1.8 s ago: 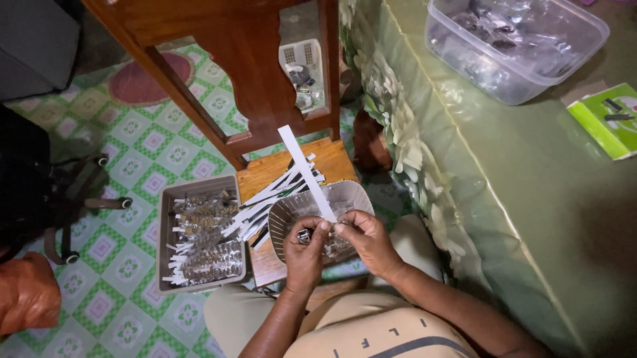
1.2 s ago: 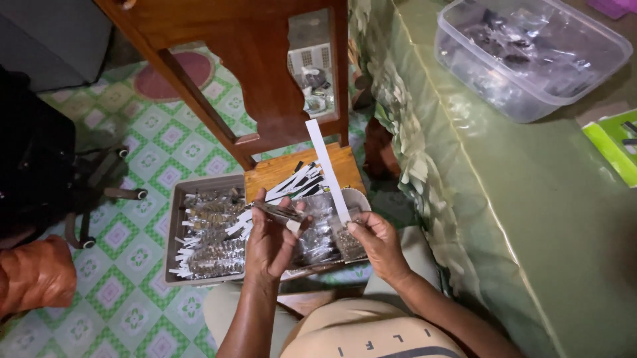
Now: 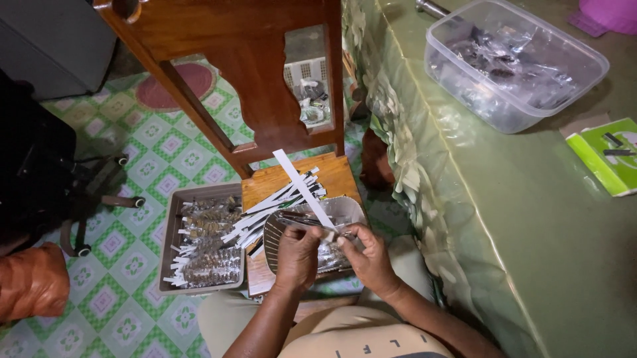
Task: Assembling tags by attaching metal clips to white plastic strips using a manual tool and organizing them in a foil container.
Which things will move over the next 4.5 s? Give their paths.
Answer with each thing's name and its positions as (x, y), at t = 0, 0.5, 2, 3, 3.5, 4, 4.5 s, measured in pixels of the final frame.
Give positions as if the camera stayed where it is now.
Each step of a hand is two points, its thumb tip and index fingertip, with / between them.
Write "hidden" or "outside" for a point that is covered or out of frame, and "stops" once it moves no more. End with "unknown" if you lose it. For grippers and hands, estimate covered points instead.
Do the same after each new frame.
small metal stapler: (304, 224) (306, 225) (265, 229) (264, 260) (263, 258) (259, 255) (272, 259)
white strip with clear packets attached: (315, 206) (315, 204) (324, 205) (319, 190) (311, 193) (295, 187) (299, 192)
left hand: (319, 231)/(314, 229) (327, 226)/(318, 227) (265, 227)/(273, 228) (281, 265)/(286, 248) (286, 260)/(284, 250) (282, 252)/(276, 246) (292, 256)/(289, 249)
right hand: (335, 239)/(337, 236) (337, 244)/(337, 238) (327, 244)/(330, 231) (325, 190)/(326, 182) (316, 195)/(313, 188) (291, 241)/(297, 192) (301, 240)/(312, 200)

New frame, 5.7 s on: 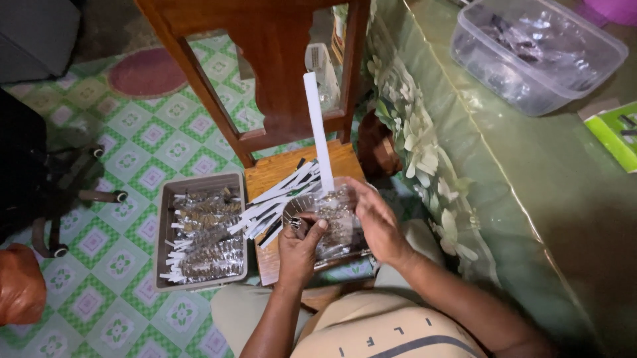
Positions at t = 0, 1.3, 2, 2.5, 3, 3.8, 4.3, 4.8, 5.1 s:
small metal stapler: (298, 225) hidden hidden hidden (299, 209) (323, 220) (307, 229) (306, 241) (297, 239)
white strip with clear packets attached: (326, 179) hidden (395, 188) (401, 195) (394, 199) (369, 191) (348, 198) (336, 205) (341, 199)
small clear plastic packet: hidden hidden hidden hidden (312, 218) (346, 209) (341, 223) (337, 238) (338, 235)
left hand: (326, 222)/(319, 219) (328, 227)/(326, 221) (337, 237)/(333, 232) (326, 228)/(324, 224) (317, 215)/(316, 213) (335, 216)/(331, 213) (330, 228)/(325, 217) (333, 243)/(328, 237) (323, 236)/(319, 225)

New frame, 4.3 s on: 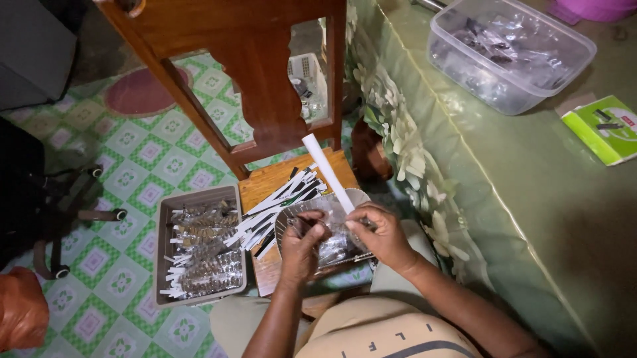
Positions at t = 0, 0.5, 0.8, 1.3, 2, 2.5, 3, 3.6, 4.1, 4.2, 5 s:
small metal stapler: (303, 227) (302, 238) (292, 236) (315, 233) (305, 233) (313, 239) (305, 241) (293, 247) (270, 252) (270, 250) (291, 244)
white strip with clear packets attached: (340, 194) (328, 200) (333, 195) (334, 195) (335, 189) (331, 204) (332, 199) (332, 205) (314, 222) (312, 223) (305, 225)
small clear plastic packet: (335, 219) (332, 233) (332, 230) (334, 229) (337, 229) (338, 237) (335, 234) (321, 243) (308, 250) (308, 248) (320, 247)
left hand: (324, 225)/(319, 214) (328, 239)/(323, 233) (317, 232)/(314, 222) (335, 229)/(333, 224) (319, 231)/(316, 234) (323, 249)/(319, 235) (316, 250)/(312, 235) (309, 249)/(294, 258) (294, 258)/(286, 255) (297, 253)/(289, 251) (314, 247)/(309, 250)
right hand: (346, 222)/(345, 218) (346, 226)/(338, 227) (342, 223)/(343, 221) (336, 228)/(337, 225) (353, 216)/(338, 209) (342, 228)/(338, 223) (344, 224)/(340, 218) (341, 225)/(338, 215) (327, 237)/(320, 224) (328, 238)/(318, 226) (331, 244)/(313, 214)

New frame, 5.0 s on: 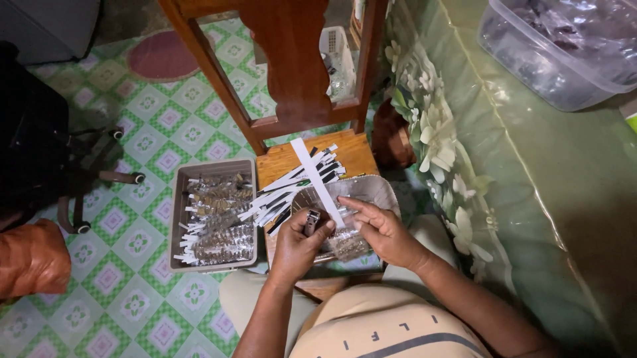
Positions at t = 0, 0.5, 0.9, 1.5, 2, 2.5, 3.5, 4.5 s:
small metal stapler: (312, 222) (317, 224) (314, 218) (306, 210) (305, 211) (305, 207) (315, 216) (319, 217)
white strip with clear packets attached: (328, 204) (333, 203) (335, 198) (338, 196) (341, 192) (340, 193) (336, 202) (324, 209)
small clear plastic packet: (341, 228) (344, 229) (347, 224) (350, 222) (353, 219) (352, 221) (355, 226) hidden
left hand: (335, 227)/(329, 229) (340, 226)/(335, 227) (336, 223)/(333, 218) (303, 212)/(300, 187) (311, 215)/(303, 201) (316, 220)/(311, 200) (328, 228)/(321, 203) (330, 230)/(325, 210)
right hand: (354, 226)/(339, 193) (347, 232)/(346, 225) (350, 228)/(352, 228) (354, 227)/(356, 225) (357, 223)/(358, 225) (360, 226)/(358, 222) (359, 229)/(358, 224) (355, 235)/(354, 228)

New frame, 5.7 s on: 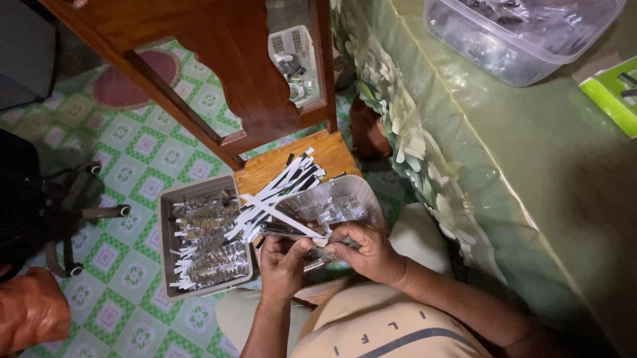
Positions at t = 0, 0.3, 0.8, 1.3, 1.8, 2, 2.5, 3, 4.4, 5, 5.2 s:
small metal stapler: (294, 232) (294, 232) (243, 232) (264, 264) (235, 240) (269, 240) (293, 242) (291, 244) (294, 251) (283, 225) (257, 231)
white strip with clear packets attached: (296, 225) (296, 226) (316, 211) (319, 214) (312, 215) (306, 215) (304, 226) (304, 225) (303, 247) (321, 204) (343, 174)
left hand: (308, 242)/(302, 236) (308, 242)/(303, 230) (260, 236)/(246, 222) (272, 261)/(264, 256) (248, 241)/(242, 240) (280, 254)/(274, 231) (305, 254)/(297, 231) (305, 257)/(297, 232) (310, 258)/(305, 240) (295, 238)/(283, 220) (272, 240)/(260, 223)
right hand: (330, 245)/(333, 239) (330, 247)/(334, 239) (340, 240)/(340, 224) (345, 242)/(345, 231) (339, 243)/(339, 227) (337, 243)/(338, 234) (335, 247)/(338, 240) (335, 249)/(338, 244) (333, 252)/(335, 252) (343, 230)/(342, 219) (348, 196)/(349, 195)

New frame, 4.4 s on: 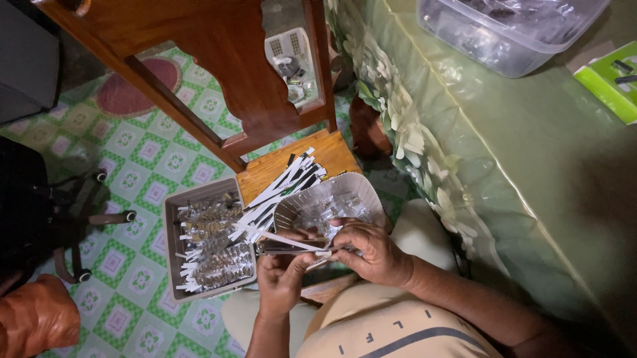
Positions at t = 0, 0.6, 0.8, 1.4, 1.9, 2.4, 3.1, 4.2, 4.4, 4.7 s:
small metal stapler: (294, 250) (282, 225) (259, 232) (262, 244) (273, 236) (307, 238) (350, 243) (338, 245) (339, 246) (338, 252)
white strip with clear packets attached: (304, 246) (320, 204) (342, 174) (340, 195) stops
left hand: (310, 256)/(305, 239) (295, 238)/(283, 220) (273, 240)/(261, 224) (273, 253)/(266, 237) (283, 246)/(268, 232) (310, 245)/(309, 229) (350, 264)/(326, 242) (345, 254)/(335, 246) (345, 256)/(336, 249) (345, 262)/(336, 259)
right hand: (333, 250)/(335, 250) (343, 228)/(342, 217) (347, 195)/(349, 194) (339, 201)/(342, 199) (341, 201)/(354, 188) (325, 244)/(313, 225) (358, 231)/(343, 233) (348, 237)/(342, 242) (349, 240)/(343, 236) (346, 251)/(343, 243)

